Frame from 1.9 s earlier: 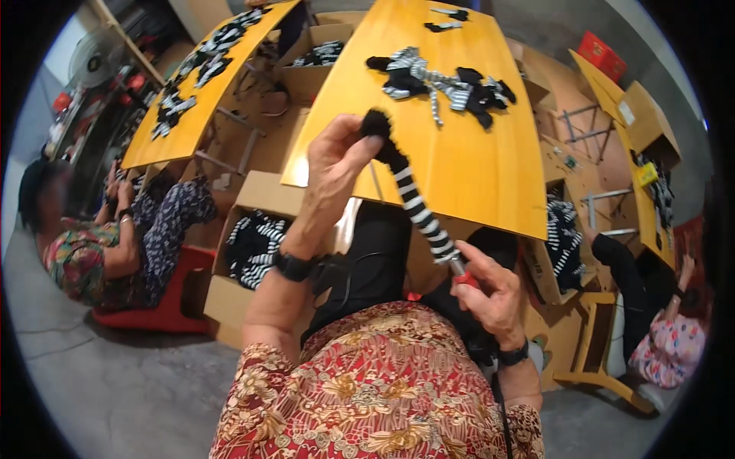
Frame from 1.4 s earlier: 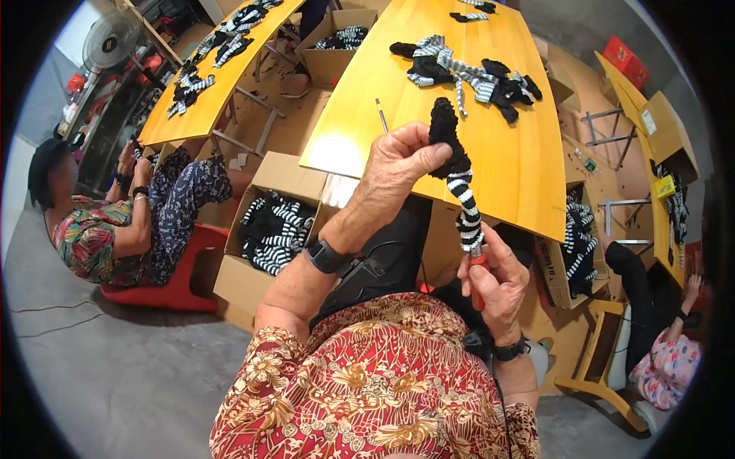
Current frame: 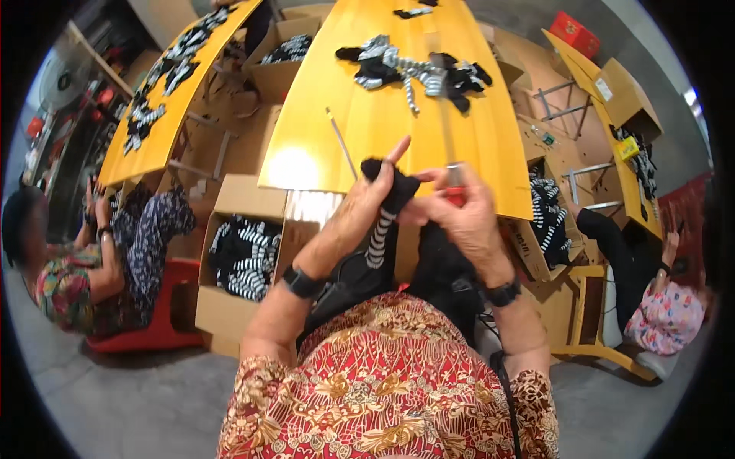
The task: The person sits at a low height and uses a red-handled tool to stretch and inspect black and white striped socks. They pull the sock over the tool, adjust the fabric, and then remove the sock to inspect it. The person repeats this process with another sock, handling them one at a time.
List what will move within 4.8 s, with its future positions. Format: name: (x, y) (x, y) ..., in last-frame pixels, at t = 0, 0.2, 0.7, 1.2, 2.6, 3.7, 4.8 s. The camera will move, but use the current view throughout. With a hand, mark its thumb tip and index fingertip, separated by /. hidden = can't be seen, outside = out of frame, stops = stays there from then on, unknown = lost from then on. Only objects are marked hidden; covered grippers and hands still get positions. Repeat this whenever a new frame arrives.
red-handled screwdriver: (449, 147) (406, 137) (455, 125) (498, 149) (454, 81) (388, 124) (402, 131)
black and white striped sock: (388, 204) (381, 212) (406, 206) (253, 278) hidden hidden hidden
black and white striped sock: (410, 87) (410, 87) (410, 87) (410, 87) (410, 87) (384, 138) (361, 141)
left hand: (387, 164)/(398, 145) (388, 173)/(403, 160) (374, 243)/(385, 248) (245, 266)/(238, 265) (344, 152)/(338, 135) (380, 170)/(380, 147) (337, 151)/(337, 144)
right hand: (423, 196)/(437, 185) (402, 202)/(406, 186) (438, 173)/(445, 166) (496, 173)/(495, 170) (465, 109)/(473, 106) (392, 159)/(396, 151) (419, 154)/(422, 146)

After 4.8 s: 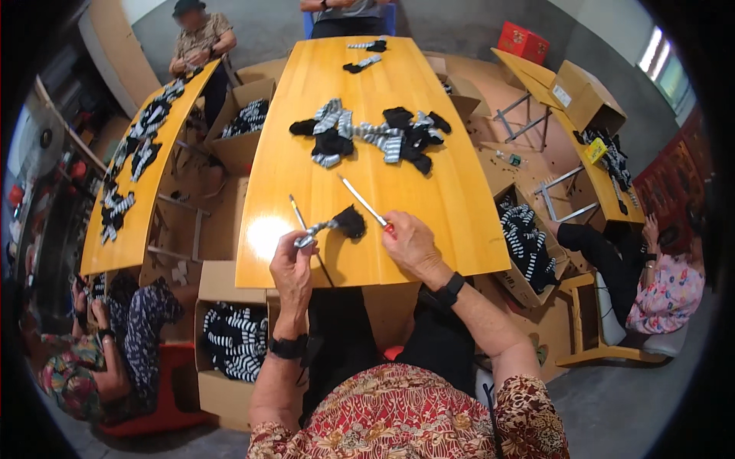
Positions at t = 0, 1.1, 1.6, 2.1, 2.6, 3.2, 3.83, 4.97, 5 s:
red-handled screwdriver: (370, 209) (379, 212) (384, 207) (389, 181) stops
black and white striped sock: (331, 225) (357, 225) (348, 225) (349, 227) (354, 241) (363, 214) (361, 247) (349, 227) (348, 227)
left hand: (308, 242)/(306, 234) (367, 252)/(363, 246) (341, 249)/(342, 245) (338, 250)/(342, 245) (358, 272)/(362, 265) (340, 259)/(339, 247) (375, 283)/(371, 277) (377, 263)/(374, 259) (375, 263)/(373, 259)
right hand: (389, 229)/(392, 219) (407, 215)/(404, 208) (406, 228)/(412, 209) (396, 226)/(395, 210) (374, 275)/(373, 269) (376, 246)/(371, 242) (387, 281)/(386, 277) (390, 257)/(387, 256) (390, 256)/(388, 255)

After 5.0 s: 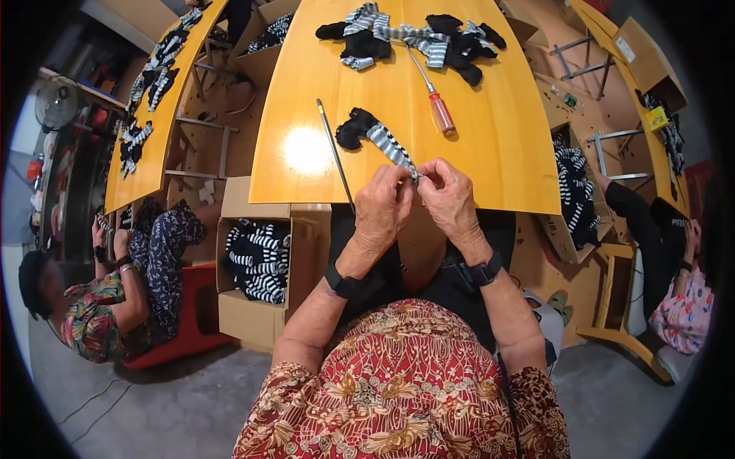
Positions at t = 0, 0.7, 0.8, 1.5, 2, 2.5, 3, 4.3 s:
black and white striped sock: (378, 137) (389, 139) (385, 141) (387, 159) (395, 163) (395, 156) (400, 159) (403, 157)
left hand: (407, 180)/(404, 175) (410, 171)/(408, 169) (408, 181)/(408, 180) (405, 181)/(404, 171) (406, 181)/(411, 179) (407, 179)/(411, 179) (419, 174)/(423, 179) (399, 158)/(404, 155)
right hand: (425, 174)/(422, 173) (422, 176)/(422, 175) (419, 174)/(418, 171) (422, 186)/(419, 187) (423, 178)/(425, 179) (430, 177)/(429, 173) (430, 171)/(430, 169) (424, 162)/(422, 158)

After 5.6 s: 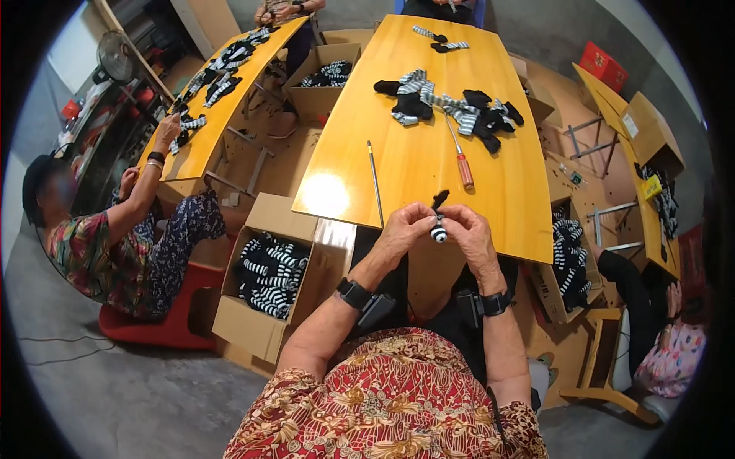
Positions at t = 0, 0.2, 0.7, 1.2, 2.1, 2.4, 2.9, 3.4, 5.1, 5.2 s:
left hand: (436, 218)/(436, 218) (444, 220)/(443, 219) (437, 213)/(433, 207) (441, 219)/(442, 218) (439, 220)/(437, 225) (440, 221)/(439, 225) (444, 206)/(444, 200) (376, 134)/(382, 128) (440, 221)/(437, 221) (439, 220)/(436, 222)
right hand: (445, 220)/(442, 217) (448, 231)/(445, 230) (458, 223)/(459, 223) (454, 225)/(455, 223) (456, 227)/(455, 225) (457, 229)/(459, 227) (461, 214)/(460, 211) (457, 211)/(455, 212) (453, 227)/(453, 227) (453, 225)/(453, 225)

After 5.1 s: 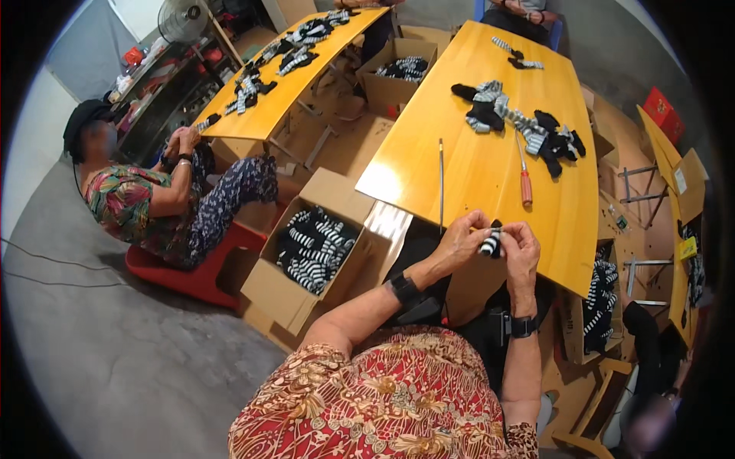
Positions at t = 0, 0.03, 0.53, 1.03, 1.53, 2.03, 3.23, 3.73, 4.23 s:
black and white striped sock: (491, 240) (492, 243) (485, 242) (488, 221) (495, 223) (497, 219) (509, 228) (503, 232) (493, 240)
left hand: (491, 232)/(488, 232) (490, 231)/(488, 232) (484, 226)/(481, 226) (480, 213)/(479, 212) (491, 221)/(487, 217) (487, 206)/(493, 210) (501, 225)/(501, 222) (501, 228)/(502, 216) (489, 233)/(488, 225)
right hand: (502, 240)/(502, 241) (503, 238)/(502, 239) (498, 235)/(498, 235) (499, 225)/(496, 222) (496, 232)/(502, 221) (501, 240)/(504, 233) (512, 227)/(517, 222) (516, 233)/(517, 226) (505, 244)/(504, 235)

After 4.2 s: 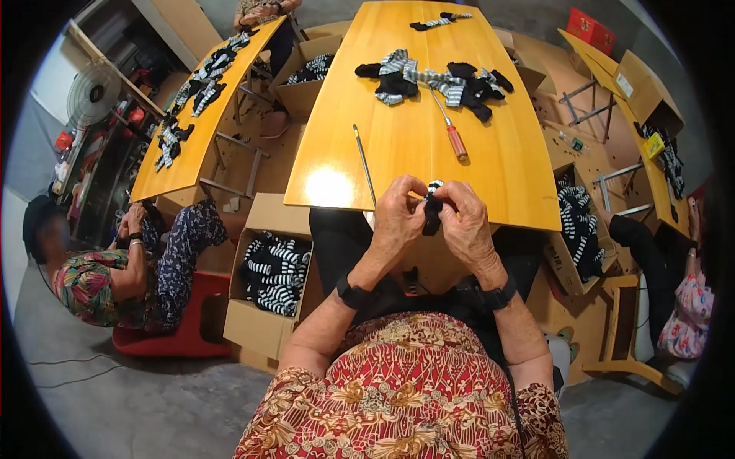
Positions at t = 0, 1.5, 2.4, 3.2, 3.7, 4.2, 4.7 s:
black and white striped sock: (432, 207) (431, 211) (425, 200) (423, 205) (435, 220) (427, 223) (419, 215)
left hand: (427, 201)/(422, 194) (424, 215)/(421, 201) (425, 200)/(421, 193) (417, 205)/(424, 195) (423, 218)/(425, 211) (421, 225)/(422, 206) (408, 214)/(409, 209)
right hand: (446, 206)/(441, 198) (445, 205)/(443, 203) (439, 204)/(443, 193) (436, 204)/(437, 200) (437, 210)/(441, 207) (435, 215)/(434, 212) (426, 224)/(432, 217)

